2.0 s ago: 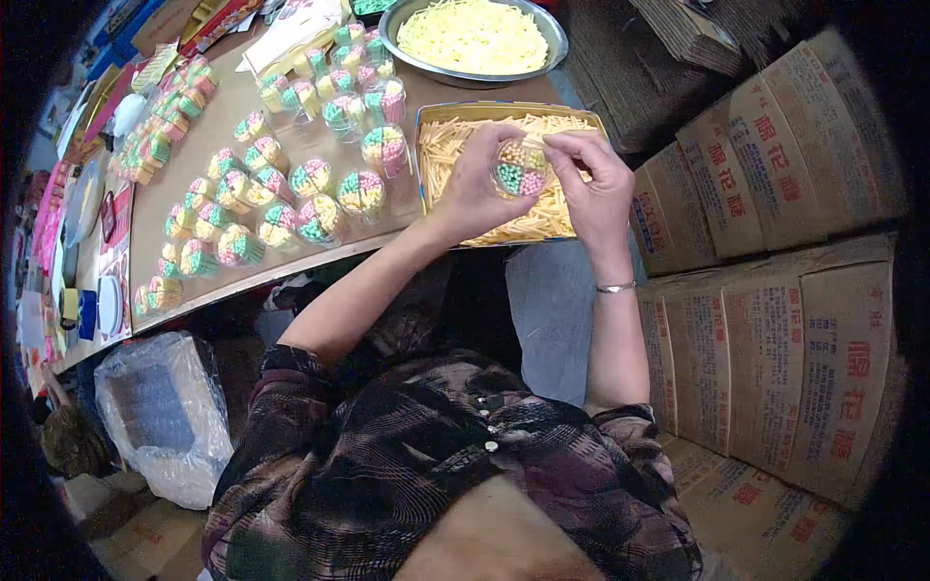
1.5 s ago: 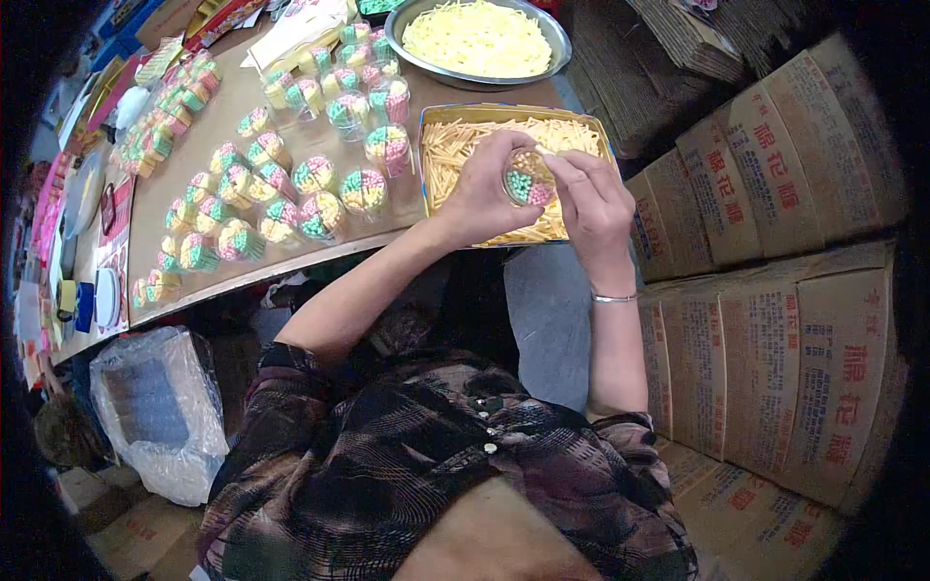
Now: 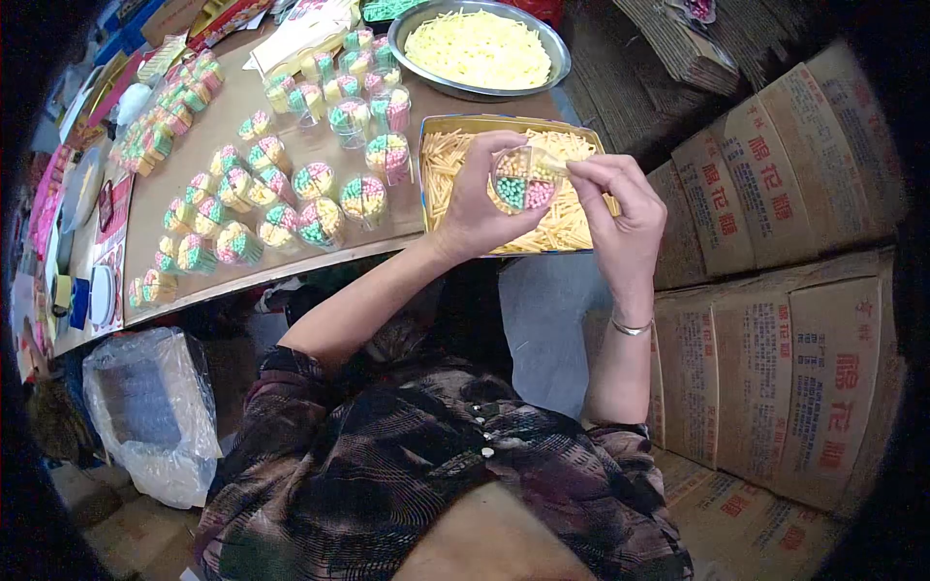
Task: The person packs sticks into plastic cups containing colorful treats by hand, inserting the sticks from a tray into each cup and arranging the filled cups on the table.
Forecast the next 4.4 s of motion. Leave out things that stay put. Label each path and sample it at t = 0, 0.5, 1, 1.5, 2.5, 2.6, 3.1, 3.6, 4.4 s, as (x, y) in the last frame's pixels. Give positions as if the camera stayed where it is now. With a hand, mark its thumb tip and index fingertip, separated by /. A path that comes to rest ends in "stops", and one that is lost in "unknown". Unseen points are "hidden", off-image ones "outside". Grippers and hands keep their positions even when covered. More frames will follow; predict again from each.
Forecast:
clear plastic cup of colorful sticks: (523, 179) (536, 181) (532, 176) (489, 149) (316, 154) (305, 155) stops
clear plastic cup of colorful sticks: (305, 100) (305, 100) (305, 100) (305, 100) (305, 100) (305, 100) (305, 100) (307, 82) (502, 188)
left hand: (539, 199)/(523, 143) (542, 203)/(536, 144) (539, 206)/(525, 154) (488, 176)/(465, 129) (374, 132)/(367, 126) (436, 177)/(434, 165) (293, 107)/(291, 101) (312, 101)/(305, 88) (500, 213)/(508, 174)
right hand: (577, 186)/(573, 170) (568, 178)/(559, 162) (555, 174)/(554, 139) (588, 184)/(573, 156) (582, 203)/(580, 190) (584, 204)/(583, 193) (576, 201)/(572, 193) (574, 200)/(571, 191) (519, 211)/(508, 196)

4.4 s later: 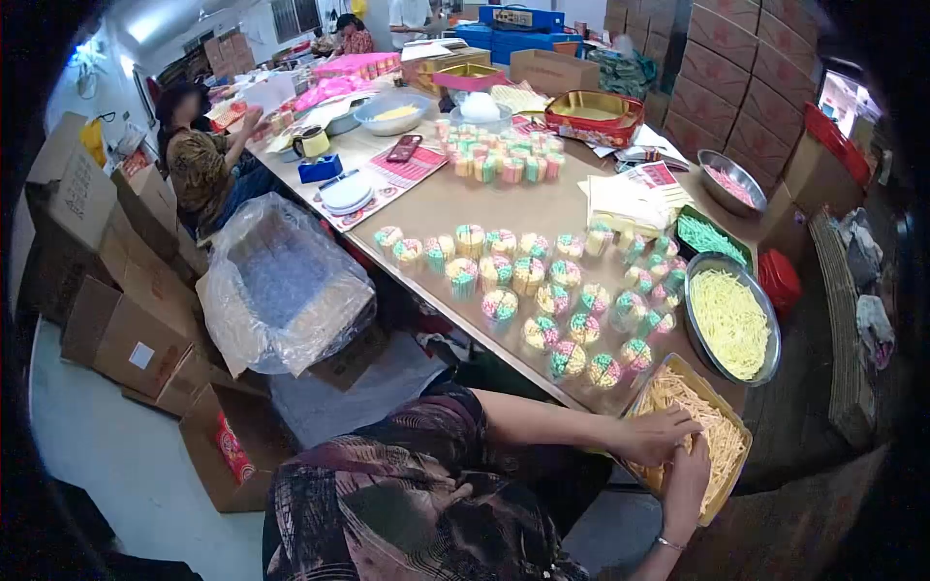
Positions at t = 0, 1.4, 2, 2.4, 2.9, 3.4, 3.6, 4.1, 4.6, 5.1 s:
clear plastic cup of colorful sticks: (683, 439) (676, 413) hidden hidden hidden hidden hidden hidden hidden (681, 377)
left hand: (668, 453)/(695, 433) (674, 421)/(695, 392) (671, 420)/(695, 392) (667, 421)/(690, 392) (667, 420)/(688, 392) (669, 423)/(691, 393) (670, 417)/(691, 388) (671, 394)/(689, 384) (679, 377)/(689, 370) (673, 448)/(698, 425)
right hand: (679, 461)/(682, 447) (719, 387)/(715, 390) (725, 224)/(726, 220) (737, 443)/(742, 436) (722, 473)/(739, 467) (721, 476)/(735, 476) (720, 471)/(731, 472) (719, 476)/(728, 477) (724, 468)/(725, 468) (733, 476)/(738, 473)

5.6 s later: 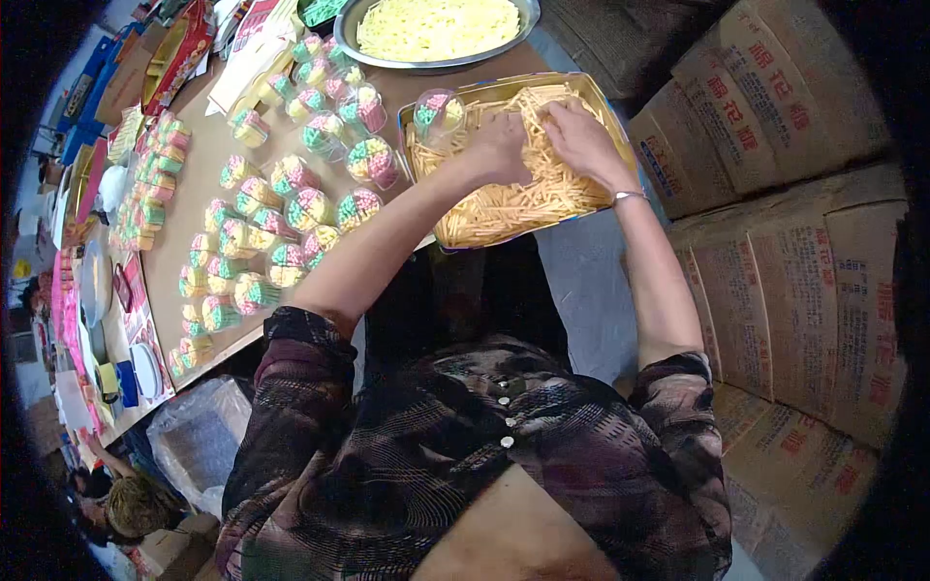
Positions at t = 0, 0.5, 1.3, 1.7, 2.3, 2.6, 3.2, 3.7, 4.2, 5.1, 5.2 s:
bunch of orange sticks: hidden hidden (546, 120) (537, 130) (532, 126) (533, 132) (534, 145) (535, 155) hidden hidden hidden
left hand: (522, 176)/(509, 133) (528, 181)/(507, 161) (534, 163)/(536, 128) (535, 159)/(510, 85) (534, 166)/(518, 108) (519, 194)/(512, 160) (531, 177)/(526, 155) (534, 166)/(531, 147) (550, 162)/(548, 122) (548, 179)/(526, 96) (548, 183)/(531, 102)
right hand: (552, 130)/(550, 115) (561, 147)/(554, 126) (538, 131)/(531, 113) (549, 113)/(533, 130) (526, 129)/(524, 131) (559, 144)/(560, 126) (558, 128)/(561, 118) (539, 134)/(536, 138) (540, 124)/(532, 114) (540, 141)/(533, 137) (540, 141)/(534, 135)

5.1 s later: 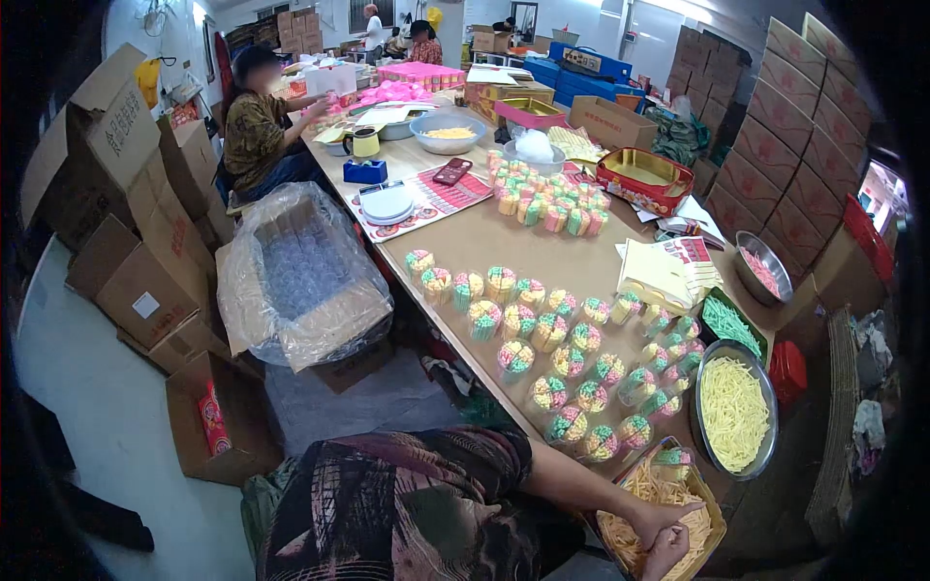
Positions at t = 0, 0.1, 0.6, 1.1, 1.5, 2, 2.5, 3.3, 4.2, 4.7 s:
clear plastic cup of colorful sticks: (671, 465) (671, 465) (671, 465) (671, 465) (671, 465) (671, 465) (671, 465) (671, 465) (677, 513) (679, 523)
bunch of orange sticks: hidden hidden (689, 519) (676, 526) (674, 530) (685, 543) (673, 534) (675, 533) (698, 540) (684, 548)
left hand: (652, 548)/(702, 506) (650, 549)/(700, 512) (692, 510)/(689, 510) (688, 503)/(685, 522) (688, 511)/(680, 522) (684, 504)/(696, 485) (661, 529)/(653, 528) (675, 534)/(668, 534) (666, 531)/(690, 504) (666, 541)/(694, 515)
right hand: (669, 529)/(669, 523) (669, 529)/(671, 522) (688, 529)/(687, 522) (695, 521)/(683, 526) (691, 521)/(678, 527) (703, 534)/(693, 539) (682, 522)/(682, 521) (685, 523)/(673, 527) (719, 526)/(704, 537) (692, 532)/(689, 543)

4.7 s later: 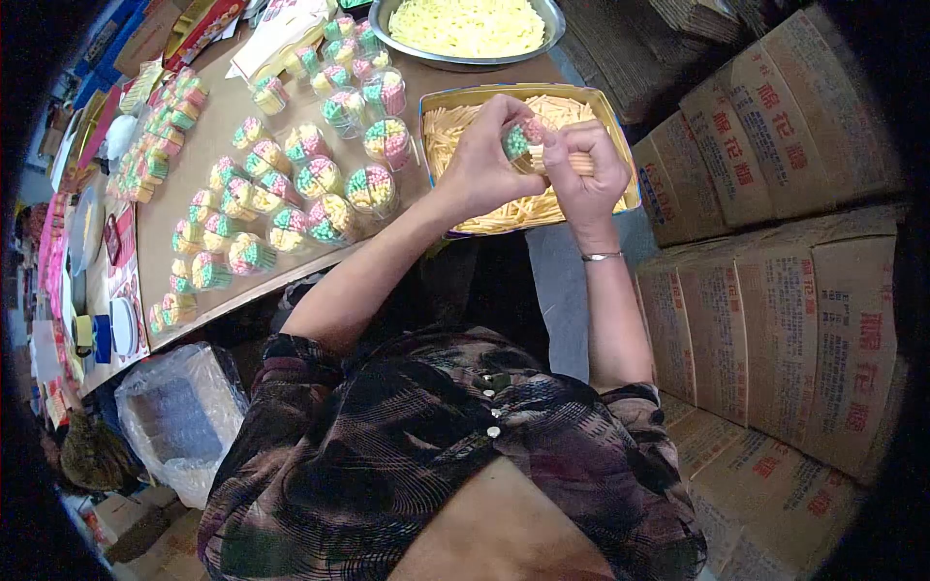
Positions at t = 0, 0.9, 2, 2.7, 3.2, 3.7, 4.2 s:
clear plastic cup of colorful sticks: (527, 144) (524, 143) (475, 135) (344, 117) (292, 116) stops
left hand: (539, 173)/(528, 122) (541, 176)/(531, 127) (485, 158)/(467, 102) (320, 95)/(301, 74) (468, 195)/(500, 170) (509, 162)/(512, 146) (516, 171)/(504, 159)
right hand: (545, 139)/(560, 151) (537, 137)/(554, 151) (569, 161)/(568, 155) (587, 164)/(586, 159) (574, 168)/(573, 163) (568, 146)/(559, 145) (538, 145)/(532, 147)

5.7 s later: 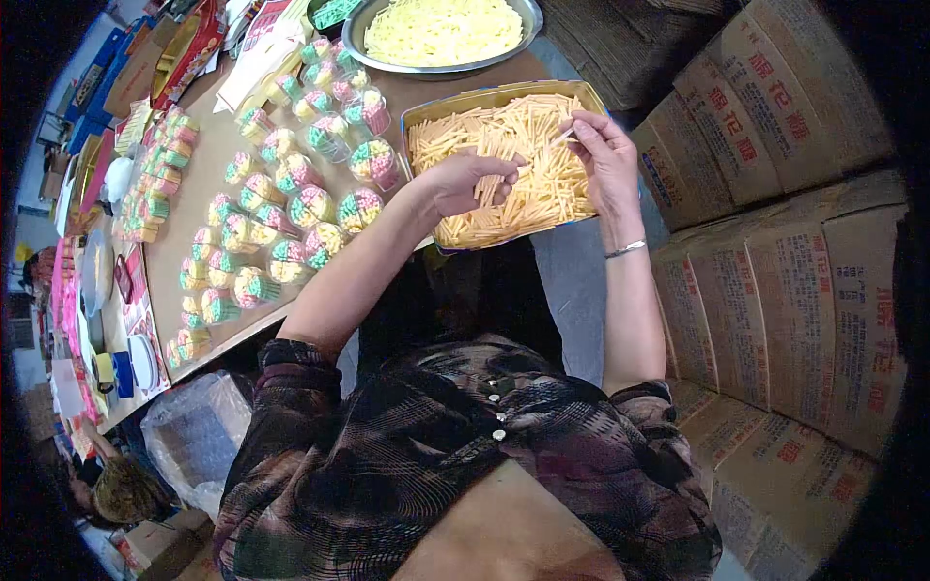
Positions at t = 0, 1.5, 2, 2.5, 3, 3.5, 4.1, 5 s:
clear plastic cup of colorful sticks: (328, 137) (328, 137) (328, 137) (328, 137) hidden hidden (499, 185) (495, 192)
bunch of orange sticks: (494, 184) (524, 160) (506, 158) (509, 145) (540, 154) (553, 142) (526, 169) (517, 193)
left hand: (514, 169)/(521, 167) (533, 183)/(509, 120) (499, 149)/(510, 147) (510, 138)/(497, 136) (335, 137)/(313, 122) (337, 134)/(305, 124) (504, 210)/(494, 159) (498, 217)/(492, 176)
right hand: (578, 127)/(574, 119) (504, 157)/(511, 166) (510, 134)/(509, 150) (525, 116)/(514, 135) (536, 149)/(547, 155) (537, 144)/(547, 147) (532, 141)/(533, 158) (494, 189)/(504, 194)

